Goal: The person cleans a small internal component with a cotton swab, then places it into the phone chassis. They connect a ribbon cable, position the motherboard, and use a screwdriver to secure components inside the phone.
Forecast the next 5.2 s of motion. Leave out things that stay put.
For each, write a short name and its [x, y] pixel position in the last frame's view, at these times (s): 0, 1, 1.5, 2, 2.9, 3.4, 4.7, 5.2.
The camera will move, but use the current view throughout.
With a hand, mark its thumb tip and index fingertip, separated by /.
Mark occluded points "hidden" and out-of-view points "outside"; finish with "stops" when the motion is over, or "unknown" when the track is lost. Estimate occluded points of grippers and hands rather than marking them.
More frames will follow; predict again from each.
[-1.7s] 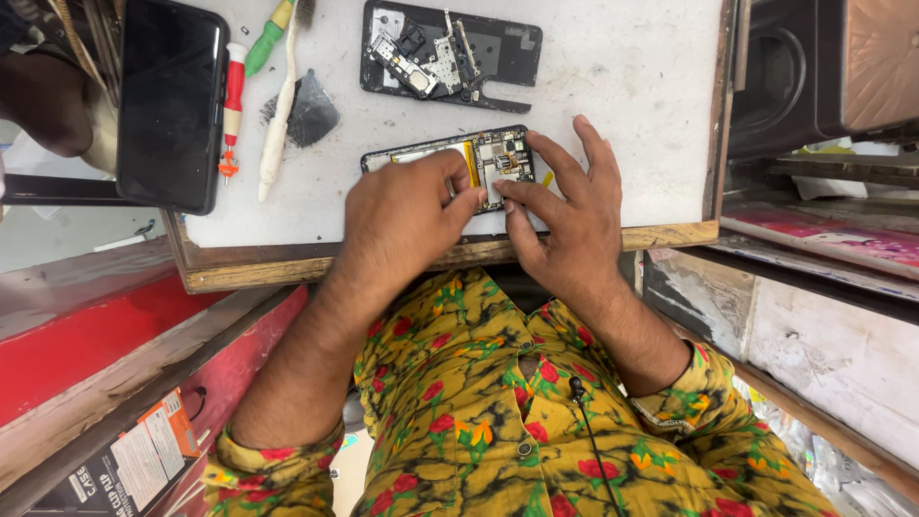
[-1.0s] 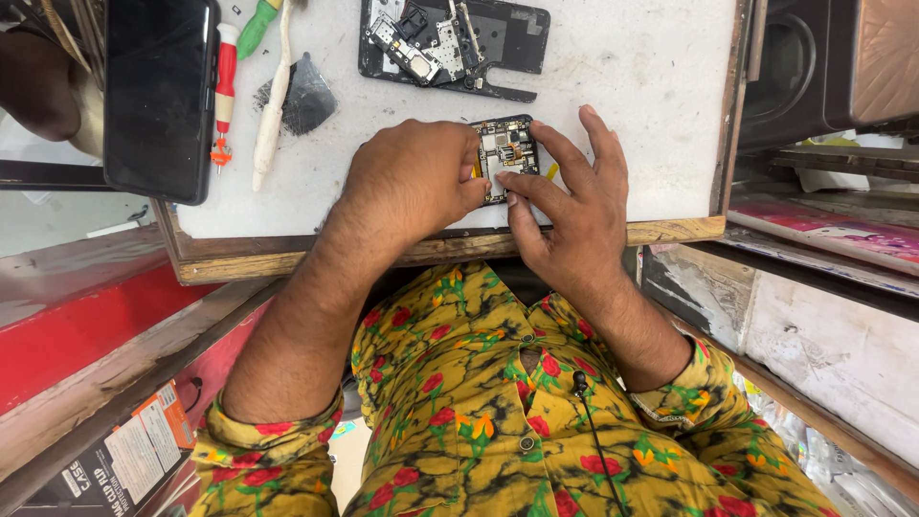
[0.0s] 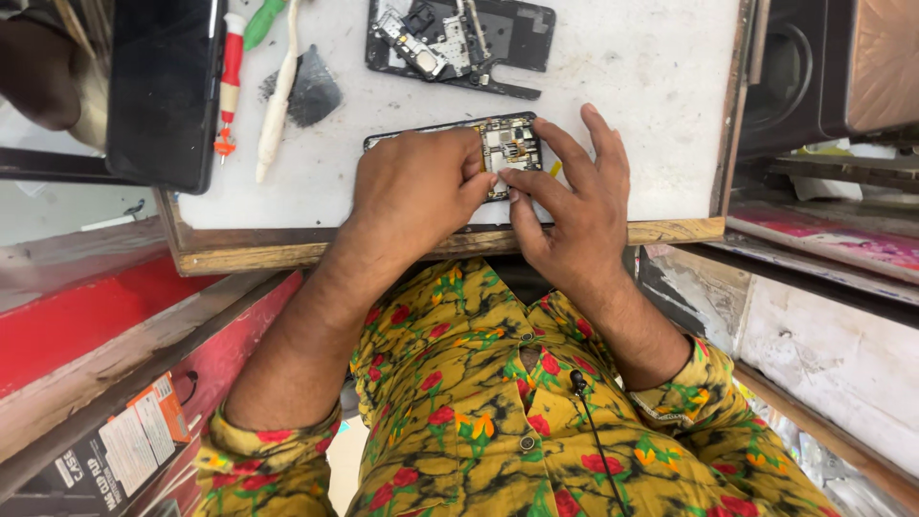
open phone chassis with battery: [452, 167] [454, 161] [455, 158] [454, 159] [435, 175] [443, 179] [444, 152] [440, 156]
left hand: [494, 179]/[468, 176] [493, 181]/[474, 168] [492, 179]/[469, 169] [479, 217]/[493, 183] [496, 241]/[483, 198] [491, 241]/[486, 204] [492, 235]/[489, 205] [424, 126]/[407, 92]
right hand: [523, 197]/[511, 177] [523, 194]/[511, 175] [524, 193]/[512, 174] [524, 190]/[522, 146] [514, 193]/[508, 143] [505, 167]/[495, 119] [516, 159]/[494, 117] [560, 152]/[544, 120]

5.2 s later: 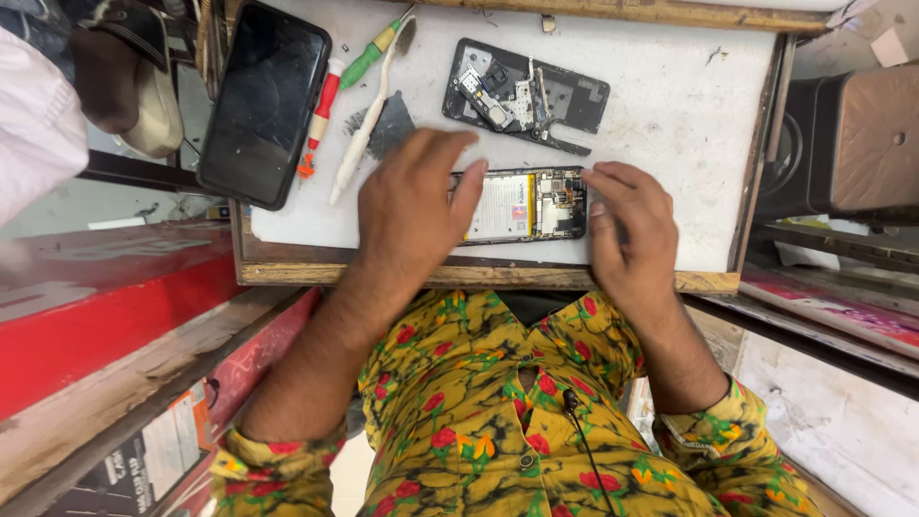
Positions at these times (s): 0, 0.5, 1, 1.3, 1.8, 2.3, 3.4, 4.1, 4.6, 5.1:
small black and silver speaker module: [485, 98] [474, 82] [461, 66] [463, 62] [482, 47] [474, 53] [399, 137] [422, 205] [427, 205] [428, 200]
left hand: [483, 169]/[471, 139] [497, 117]/[496, 70] [456, 49]/[451, 42] [463, 68]/[455, 38] [480, 47]/[474, 28] [446, 53]/[444, 34] [373, 108]/[383, 86] [420, 197]/[421, 170] [429, 193]/[429, 166] [440, 213]/[437, 165]
right hand: [599, 204]/[588, 175] [647, 195]/[641, 176] [639, 201]/[631, 181] [620, 184]/[606, 170] [488, 80]/[489, 28] [500, 79]/[500, 55] [504, 81]/[495, 60] [503, 93]/[490, 80] [501, 94]/[485, 84] [498, 106]/[485, 98]

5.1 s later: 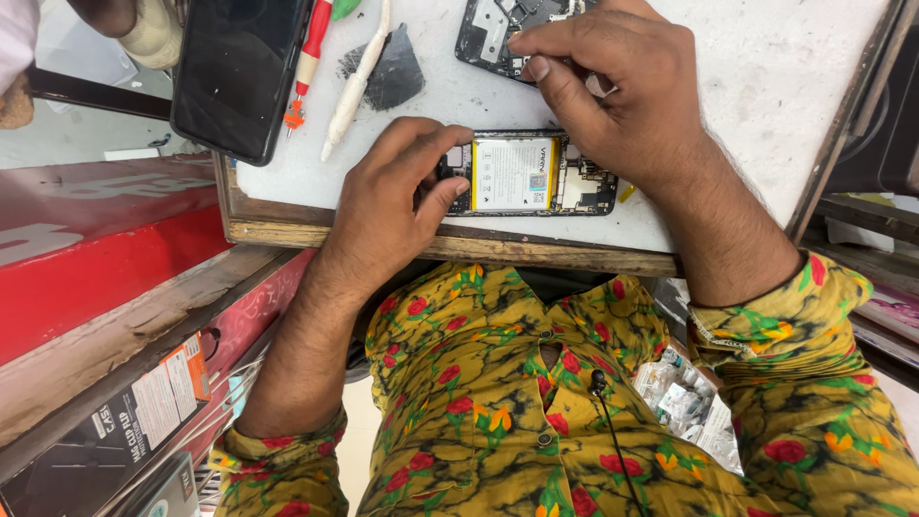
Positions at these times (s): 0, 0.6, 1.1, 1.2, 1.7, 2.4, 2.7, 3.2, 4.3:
open phone chassis with battery: [527, 172] [526, 172] [520, 170] [521, 167] [532, 178] [550, 170] stops
small black and silver speaker module: [452, 171] [454, 171] [450, 161] [450, 159] [466, 153] [476, 156] stops
red and white screwdriver: [307, 57] [307, 57] [307, 57] [307, 57] [307, 57] [322, 54] [299, 26] [451, 28] [458, 5]
black and silver motherboard cover plate: [536, 32] [536, 32] [536, 32] [536, 32] [536, 32] [536, 32] [536, 32] [544, 41] [618, 20]
left hand: [465, 186]/[465, 131] [458, 187]/[456, 134] [453, 185]/[431, 136] [449, 183]/[435, 140] [459, 182]/[452, 136] [327, 62]/[297, 47] [305, 48]/[268, 5] [463, 54]/[446, 2] [478, 13]/outside
right hand: [544, 60]/[529, 49] [538, 68]/[524, 55] [488, 173]/[464, 128] [485, 173]/[462, 130] [494, 141]/[478, 120] outside outside [562, 83]/[553, 13] outside

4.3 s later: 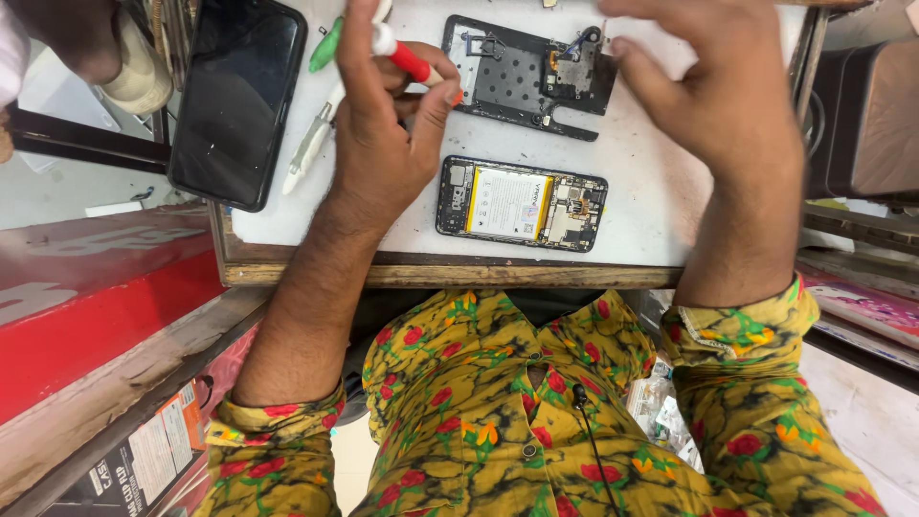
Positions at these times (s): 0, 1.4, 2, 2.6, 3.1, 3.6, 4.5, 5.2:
red and white screwdriver: [427, 76] [376, 145] [380, 140] [381, 140] [384, 141] [391, 149] [452, 163] [454, 161]
left hand: [445, 79]/[371, 2] [398, 156]/[322, 95] [399, 151]/[328, 94] [398, 149]/[330, 94] [401, 151]/[336, 96] [410, 158]/[353, 109] [455, 164]/[473, 112] [457, 164]/[481, 115]
right hand: [645, 60]/[634, 23] [479, 259]/[464, 232] [449, 263]/[439, 224] [451, 262]/[441, 223] [453, 261]/[441, 223] [453, 261]/[441, 224] [456, 262]/[447, 225] [460, 263]/[452, 223]

